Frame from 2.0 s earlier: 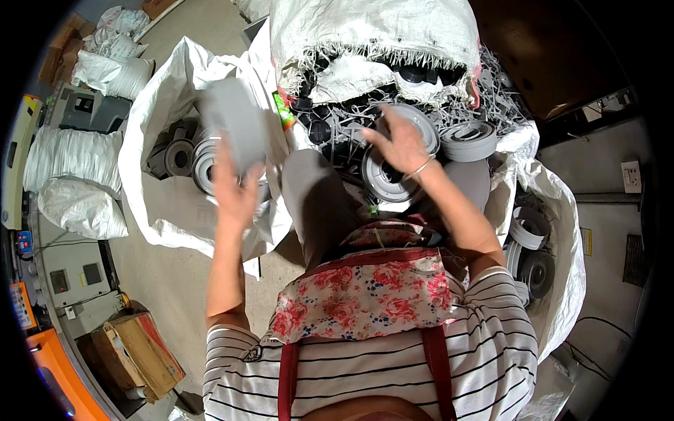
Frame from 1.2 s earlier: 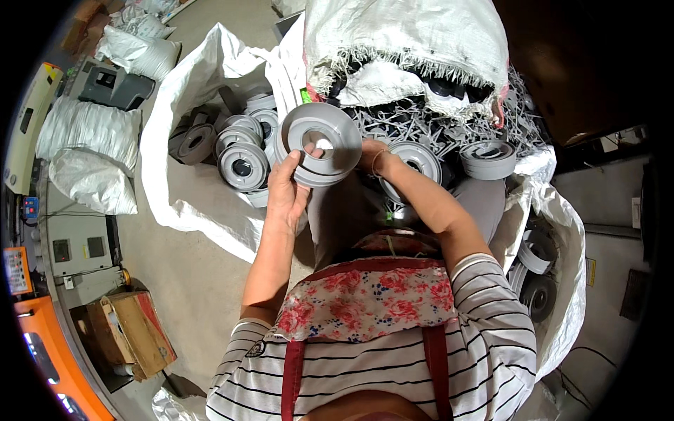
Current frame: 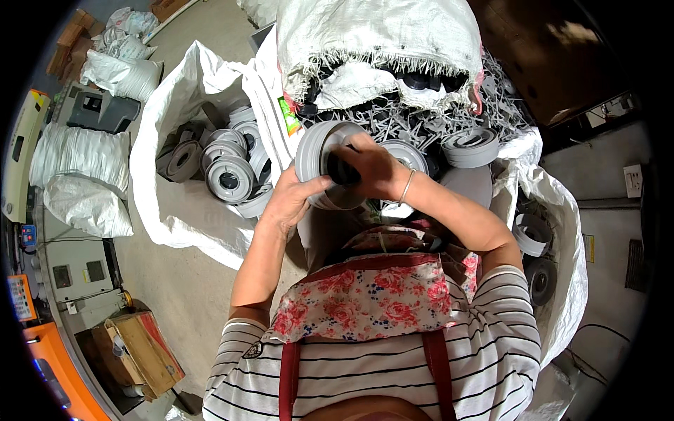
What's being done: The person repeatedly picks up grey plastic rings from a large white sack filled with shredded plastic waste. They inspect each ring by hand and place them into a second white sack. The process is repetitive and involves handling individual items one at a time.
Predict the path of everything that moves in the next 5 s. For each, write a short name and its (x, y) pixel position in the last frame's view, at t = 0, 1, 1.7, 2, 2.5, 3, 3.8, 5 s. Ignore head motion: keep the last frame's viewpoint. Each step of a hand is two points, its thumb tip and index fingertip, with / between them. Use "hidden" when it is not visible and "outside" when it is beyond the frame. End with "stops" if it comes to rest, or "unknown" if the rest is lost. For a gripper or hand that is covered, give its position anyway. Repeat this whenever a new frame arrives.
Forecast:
grey plastic ring: (332, 164) (347, 160) (342, 166) (208, 112) (215, 117) (215, 117) (215, 117) hidden
grey plastic ring: (403, 164) (403, 164) (403, 164) (396, 171) (354, 151) (339, 154) (347, 154) (215, 138)
grey plastic ring: (470, 146) (470, 146) (470, 146) (470, 146) (470, 146) (470, 146) (470, 146) (435, 134)
black plastic hub: (342, 166) (337, 159) (328, 161) (200, 112) hidden hidden hidden hidden
black plastic hub: hidden hidden hidden hidden (415, 146) (386, 143) (373, 160) hidden
left hand: (327, 181)/(330, 159) (316, 202)/(324, 169) (326, 219)/(328, 183) (255, 162)/(209, 133) (355, 189)/(352, 162) (336, 166)/(336, 154) (356, 202)/(351, 176) (305, 172)/(293, 151)
right hand: (346, 183)/(336, 151) (355, 146)/(334, 151) (346, 164)/(332, 163) (398, 162)/(411, 137) (421, 146)/(429, 146) (381, 161)/(392, 130) (356, 160)/(350, 151) (428, 149)/(447, 138)

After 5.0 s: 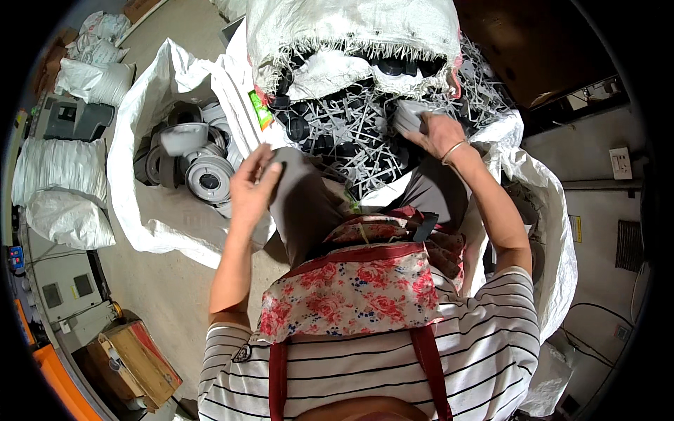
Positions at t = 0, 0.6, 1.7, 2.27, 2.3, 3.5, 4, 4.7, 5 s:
grey plastic ring: (413, 119) (288, 159) (329, 164) (348, 152) (349, 153) hidden hidden hidden hidden
grey plastic ring: hidden hidden hidden hidden hidden outside (454, 5) (410, 130) (360, 122)
black plastic hub: hidden hidden (329, 167) (322, 151) (323, 152) hidden hidden hidden hidden
left hand: (279, 167)/(265, 146) (294, 172)/(287, 151) (311, 177)/(313, 160) (307, 204)/(314, 164) (304, 200)/(312, 162) (335, 63)/(319, 35) (325, 68)/(308, 44) (365, 122)/(374, 125) (337, 134)/(336, 120)
right hand: (406, 134)/(425, 122) (353, 156)/(350, 151) (337, 181)/(322, 151) (341, 137)/(325, 144) (343, 137)/(327, 145) (461, 26)/(465, 31) (444, 9)/(447, 14) (444, 127)/(421, 123) (468, 135)/(468, 134)

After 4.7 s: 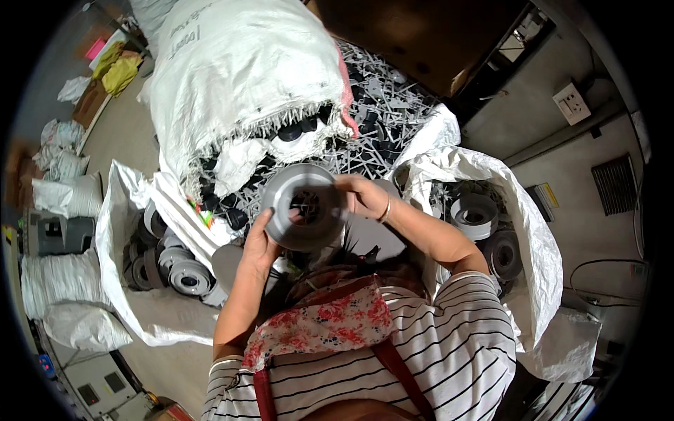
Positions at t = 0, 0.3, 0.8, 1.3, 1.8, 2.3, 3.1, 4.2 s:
grey plastic ring: (303, 206) (261, 215) (261, 217) (255, 221) (282, 187) (280, 195) (158, 248) (97, 229)
black plastic hub: hidden hidden (287, 207) (290, 207) (303, 198) (316, 188) (161, 239) (97, 230)
open white sack of rings: (158, 258) (158, 258) (158, 258) (158, 258) (158, 258) (158, 258) (158, 258) (114, 273)
left hand: (268, 211)/(283, 204) (248, 232)/(247, 216) (274, 238)/(272, 225) (273, 252)/(268, 238) (254, 241)/(226, 212) (239, 219)/(244, 205) (181, 277)/(154, 266) (54, 352)/(64, 366)
right hand: (340, 183)/(321, 186) (397, 155)/(398, 154) (296, 228)/(296, 219) (277, 239)/(262, 205) (289, 189)/(281, 182) (277, 214)/(279, 187) (218, 219)/(227, 227) (89, 100)/(101, 91)

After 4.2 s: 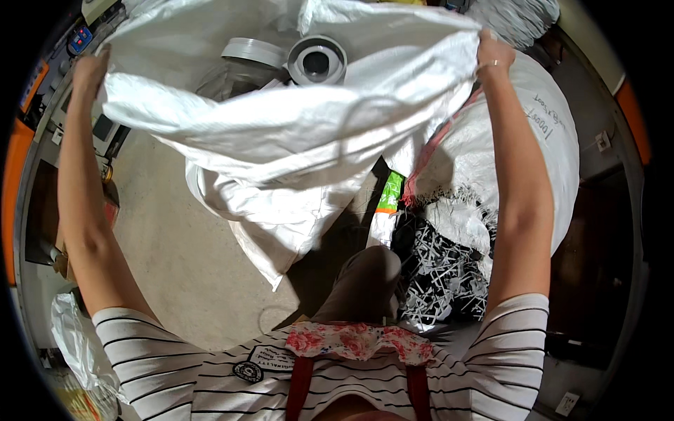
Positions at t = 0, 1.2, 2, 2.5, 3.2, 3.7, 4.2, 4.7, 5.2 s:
open white sack of rings: (284, 111) (311, 165) (347, 155) stops
left hand: (109, 44)/(96, 66) (204, 96)/(178, 98) (393, 268)/(399, 256) (392, 267)/(398, 258) (395, 266)/(398, 257) (394, 266)/(398, 258) (391, 266)/(396, 259) (503, 304)/(515, 299) (544, 267)/(533, 261)
right hand: (483, 30)/(485, 37) (357, 273)/(360, 250) (520, 316)/(532, 319) (524, 285)/(540, 293) (520, 282)/(537, 281) (521, 285)/(536, 285) (535, 313)/(531, 314) (539, 316)/(520, 316) (536, 311)/(527, 304)

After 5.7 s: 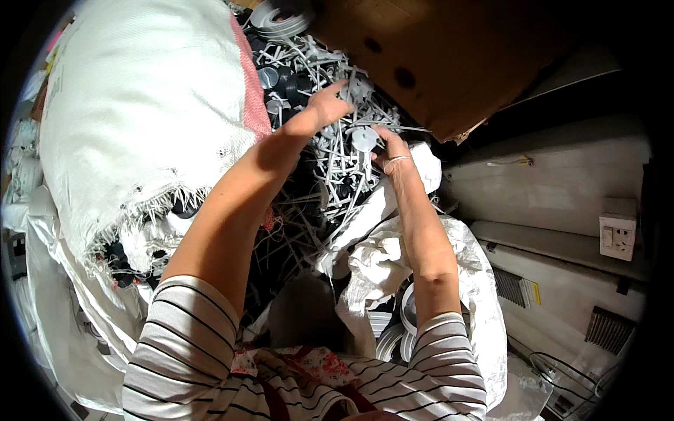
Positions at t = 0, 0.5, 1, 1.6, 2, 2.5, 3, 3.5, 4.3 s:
bunch of grey plastic sprues: (361, 124) (349, 97) (387, 237) (411, 352) (399, 323) (430, 338) (402, 358) (402, 358) hidden
open white sack of scrap: (421, 310) (421, 310) (421, 310) (433, 321) (443, 341) (446, 348) (449, 325) (450, 310) (447, 315)
left hand: (350, 109)/(343, 82) (320, 125)/(307, 70) (343, 334)/(268, 246) (338, 356)/(359, 349) (325, 387)/(327, 386) (317, 400)/(314, 400) (322, 399)/(328, 399) (292, 403)/(307, 402) (186, 346)/(175, 330)
right hand: (372, 126)/(370, 127) (354, 151)/(382, 112) (400, 341)/(514, 273) (439, 385)/(452, 374) (385, 346)/(395, 317) (444, 356)/(465, 345) (478, 339)/(480, 337) (471, 353)/(485, 349) (265, 302)/(273, 255)

